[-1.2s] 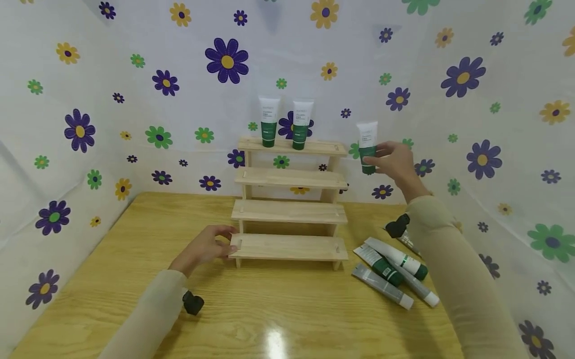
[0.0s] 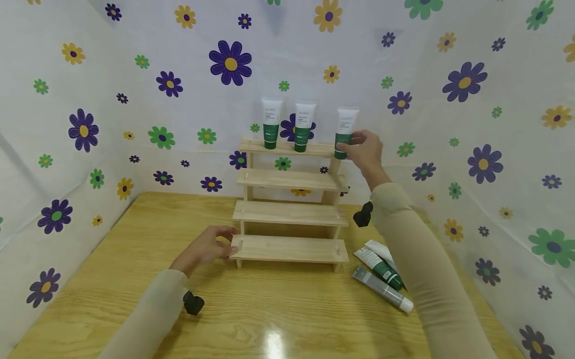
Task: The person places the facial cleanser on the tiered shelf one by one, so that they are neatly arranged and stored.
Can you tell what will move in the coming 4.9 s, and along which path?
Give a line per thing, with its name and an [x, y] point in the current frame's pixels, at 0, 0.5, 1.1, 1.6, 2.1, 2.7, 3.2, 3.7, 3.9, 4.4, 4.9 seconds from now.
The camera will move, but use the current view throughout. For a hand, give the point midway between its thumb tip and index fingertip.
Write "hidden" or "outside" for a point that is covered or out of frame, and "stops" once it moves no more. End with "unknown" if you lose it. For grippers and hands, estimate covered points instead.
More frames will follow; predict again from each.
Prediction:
white and green cleanser tube: [344, 134] [338, 132] [333, 131] stops
right hand: [345, 141] [338, 140] [333, 138] [334, 138] [348, 143] [379, 179] [400, 210] [407, 234] [409, 238] [411, 244] [406, 248]

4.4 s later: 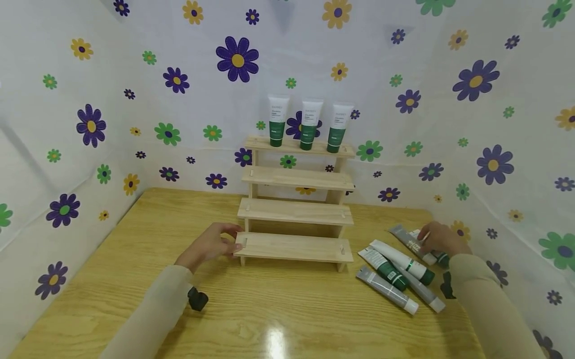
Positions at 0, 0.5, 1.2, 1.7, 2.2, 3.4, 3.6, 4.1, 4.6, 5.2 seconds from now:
grey tube with white cap: [413, 243] [411, 243] [410, 233] [400, 208] [392, 194] [362, 169] [358, 171] [343, 165] [329, 160] [315, 156]
right hand: [417, 244] [412, 248] [411, 236] [401, 214] [392, 200] [361, 181] [357, 177] [342, 172] [329, 169] [315, 165]

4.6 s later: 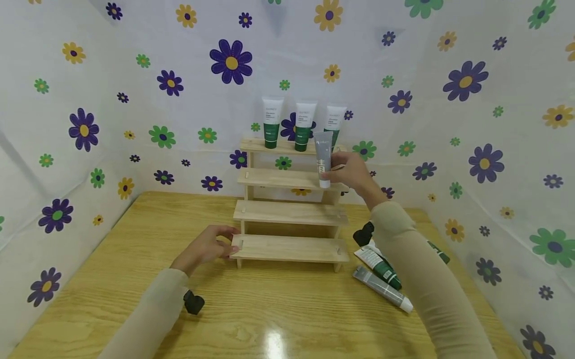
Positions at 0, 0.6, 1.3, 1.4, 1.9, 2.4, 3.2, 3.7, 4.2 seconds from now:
grey tube with white cap: [323, 160] [309, 155] [293, 154] [291, 155] [288, 155] stops
right hand: [323, 168] [310, 165] [293, 163] [291, 163] [288, 163] [286, 163] [301, 161] [331, 169] [356, 189]

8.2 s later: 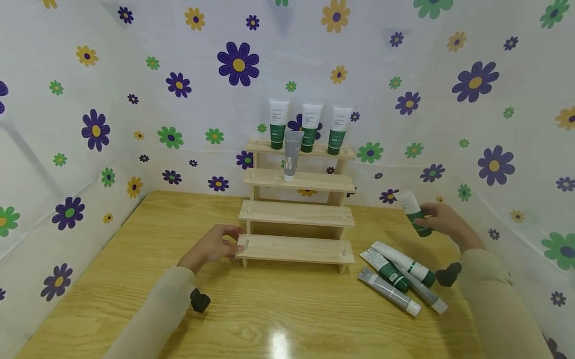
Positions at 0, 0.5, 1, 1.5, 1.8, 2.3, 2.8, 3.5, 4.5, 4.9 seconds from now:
white and green cleanser tube: [414, 213] [402, 201] [392, 202] [372, 231] [372, 231] [367, 229] [367, 232] [380, 214] [381, 184] [373, 172]
right hand: [412, 214] [400, 201] [391, 205] [390, 219] [387, 223] [375, 228] [371, 232] [380, 216] [377, 186] [369, 176]

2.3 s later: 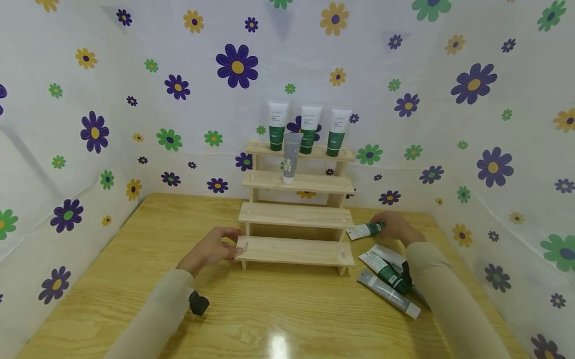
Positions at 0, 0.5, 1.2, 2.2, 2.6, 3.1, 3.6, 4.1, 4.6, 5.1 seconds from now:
white and green cleanser tube: [367, 230] [366, 234] [379, 216] [380, 186] [372, 174] [359, 168] [347, 164] [335, 163] [327, 162] [325, 161]
right hand: [375, 230] [371, 234] [379, 217] [377, 188] [368, 177] [356, 169] [344, 166] [333, 165] [326, 165] [324, 164]

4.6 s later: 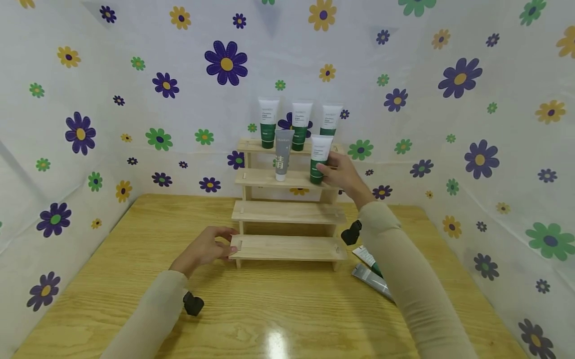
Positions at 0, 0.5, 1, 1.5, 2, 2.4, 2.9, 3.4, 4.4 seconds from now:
right hand: [318, 162] [316, 161] [316, 161] [326, 162] [354, 173] [369, 190] [380, 212] [387, 231] [393, 251]

